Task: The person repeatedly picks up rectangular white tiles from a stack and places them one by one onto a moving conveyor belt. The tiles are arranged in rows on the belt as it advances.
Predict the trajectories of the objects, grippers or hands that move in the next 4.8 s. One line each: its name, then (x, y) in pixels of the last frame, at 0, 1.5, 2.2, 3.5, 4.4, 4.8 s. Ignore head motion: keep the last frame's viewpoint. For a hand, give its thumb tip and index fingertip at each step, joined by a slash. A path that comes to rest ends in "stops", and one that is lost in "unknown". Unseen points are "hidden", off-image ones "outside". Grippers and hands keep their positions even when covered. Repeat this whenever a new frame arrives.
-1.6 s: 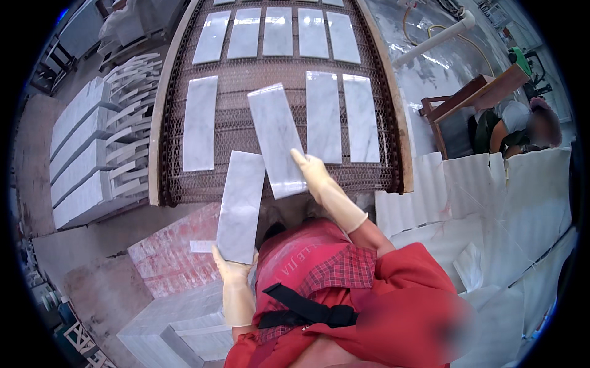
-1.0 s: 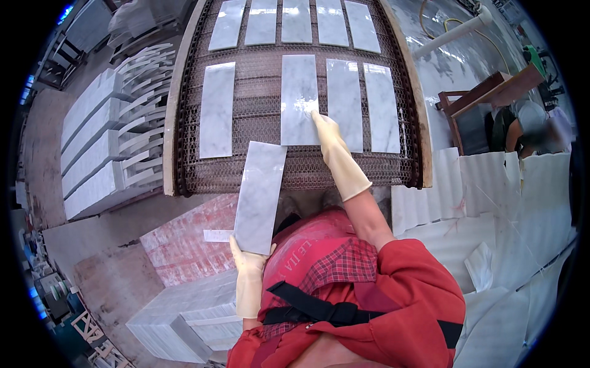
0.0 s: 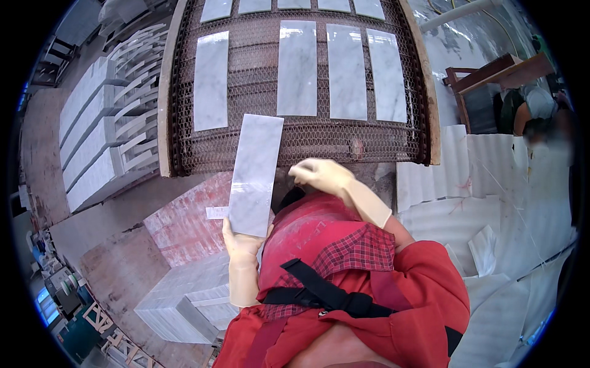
white marble tile: hidden (284, 150) (289, 154) (288, 168) (285, 160) (274, 84)
small bunch of white marble tiles: (255, 175) (249, 188) (237, 192) (240, 202) (252, 199) (262, 183)
left hand: (225, 216)/(241, 203) (239, 218)/(238, 200) (223, 218)/(232, 211) (231, 228)/(235, 221) (242, 225)/(245, 216) (252, 224)/(265, 216)
right hand: (294, 170)/(297, 172) (303, 159)/(298, 156) (296, 158)/(298, 159) (296, 172)/(297, 168) (299, 174)/(306, 170) (279, 86)/(283, 88)

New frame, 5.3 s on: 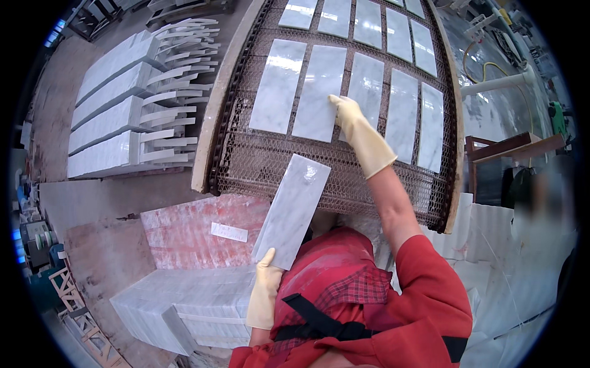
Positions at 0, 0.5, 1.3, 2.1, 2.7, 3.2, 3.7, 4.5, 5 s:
small bunch of white marble tiles: (291, 212) (286, 213) (285, 210) (280, 207) (276, 205) (271, 204) (260, 199) (280, 198) (283, 195)
left hand: (271, 249)/(281, 243) (264, 250)/(276, 244) (268, 250)/(279, 244) (263, 246)/(269, 240) (265, 246)/(270, 238) (265, 245)/(270, 238) (274, 244)/(256, 229) (313, 227)/(293, 209) (297, 236)/(281, 217)
right hand: (329, 96)/(330, 99) (343, 101)/(366, 87) (347, 106)/(368, 92) (381, 123)/(402, 112) (412, 130)/(430, 119) (411, 131)/(430, 123) (419, 149)/(425, 136) (430, 194)/(425, 180) (411, 195)/(404, 181)

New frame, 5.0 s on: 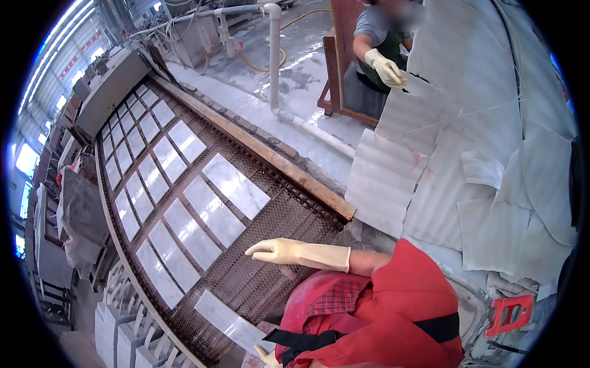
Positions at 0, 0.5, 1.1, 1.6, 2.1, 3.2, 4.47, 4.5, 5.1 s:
white marble tile: hidden hidden hidden hidden hidden (231, 320) (240, 310) (240, 311) (232, 326)
small bunch of white marble tiles: (232, 324) (234, 323) (233, 321) (232, 322) (231, 321) (226, 326) (214, 343) (214, 342) (217, 333)
left hand: (266, 334)/(252, 332) (266, 337)/(254, 335) (264, 338)/(252, 334) (263, 336)/(251, 331) (258, 336)/(246, 331) (264, 348)/(236, 342) (231, 360)/(230, 349) (230, 359)/(230, 348) (235, 355)/(235, 348)

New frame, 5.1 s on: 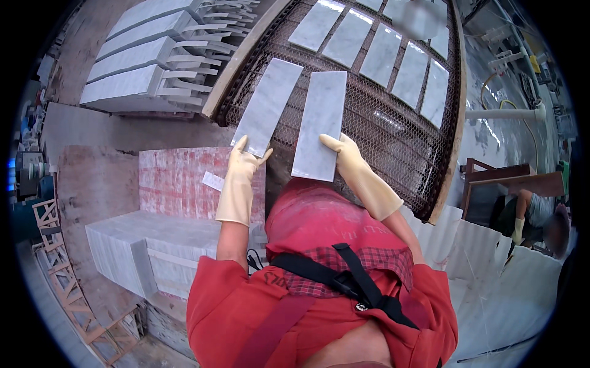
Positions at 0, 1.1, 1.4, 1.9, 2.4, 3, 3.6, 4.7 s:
white marble tile: (320, 125) (310, 120) (311, 119) (310, 116) (305, 113) stops
left hand: (246, 136)/(252, 133) (270, 149)/(281, 149) (269, 152)/(277, 149) (256, 146)/(270, 143) (249, 164)/(253, 160) (265, 257)/(266, 245) unknown
right hand: (322, 135)/(317, 134) (338, 148)/(327, 145) (348, 154)/(336, 150) (350, 155)/(341, 151) (350, 165)/(340, 161) (310, 223)/(297, 221) (308, 282)/(303, 278) (296, 296)/(293, 294)

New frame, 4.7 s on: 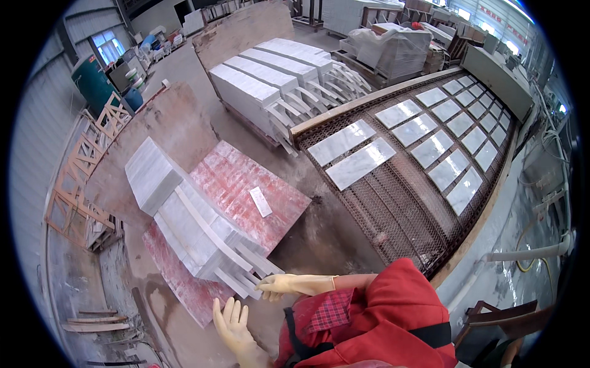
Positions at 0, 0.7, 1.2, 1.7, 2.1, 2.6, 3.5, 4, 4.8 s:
small stack of white marble tiles: hidden hidden hidden hidden (162, 194) (162, 194) (165, 195) (164, 200) (159, 209)
left hand: (221, 317)/(217, 301) (257, 301)/(255, 291) (264, 286)/(264, 278) (206, 218)/(202, 214) (152, 196)/(142, 201) (143, 206)/(144, 217) (140, 200)/(140, 205) (140, 204)/(140, 207) (145, 217)/(145, 222)
right hand: (260, 286)/(257, 288) (292, 271)/(287, 274) (305, 260)/(300, 263) (310, 235)/(309, 239) (262, 223)/(266, 228) (248, 215)/(254, 220) (168, 166)/(178, 167) (171, 178)/(180, 180) (167, 205)/(168, 197)

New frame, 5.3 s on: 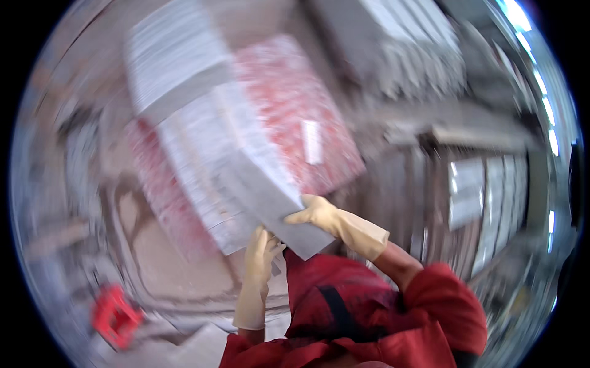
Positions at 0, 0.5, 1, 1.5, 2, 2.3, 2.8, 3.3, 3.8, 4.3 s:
small stack of white marble tiles: (275, 202) (402, 228) (441, 263) (429, 257) (395, 240) (404, 241) (412, 240) (411, 237) (413, 241) (408, 234)
white marble tile: hidden hidden hidden hidden (446, 265) (448, 275) (460, 286) (465, 288) stops
left hand: (260, 233)/(267, 223) (374, 250)/(369, 244) (427, 270)/(418, 279) (422, 256)/(421, 269) (393, 257)/(393, 258) (393, 258)/(389, 251) (398, 260)/(397, 260) (399, 246)/(401, 250) (403, 245)/(402, 249) (398, 250)/(398, 244)
right hand: (287, 219)/(290, 210) (417, 252)/(407, 241) (452, 275)/(441, 268) (440, 270)/(429, 259) (429, 271)/(418, 267) (431, 285)/(424, 283) (447, 290)/(441, 286) (453, 297)/(449, 296) (421, 278)/(411, 272) (426, 281)/(420, 276)

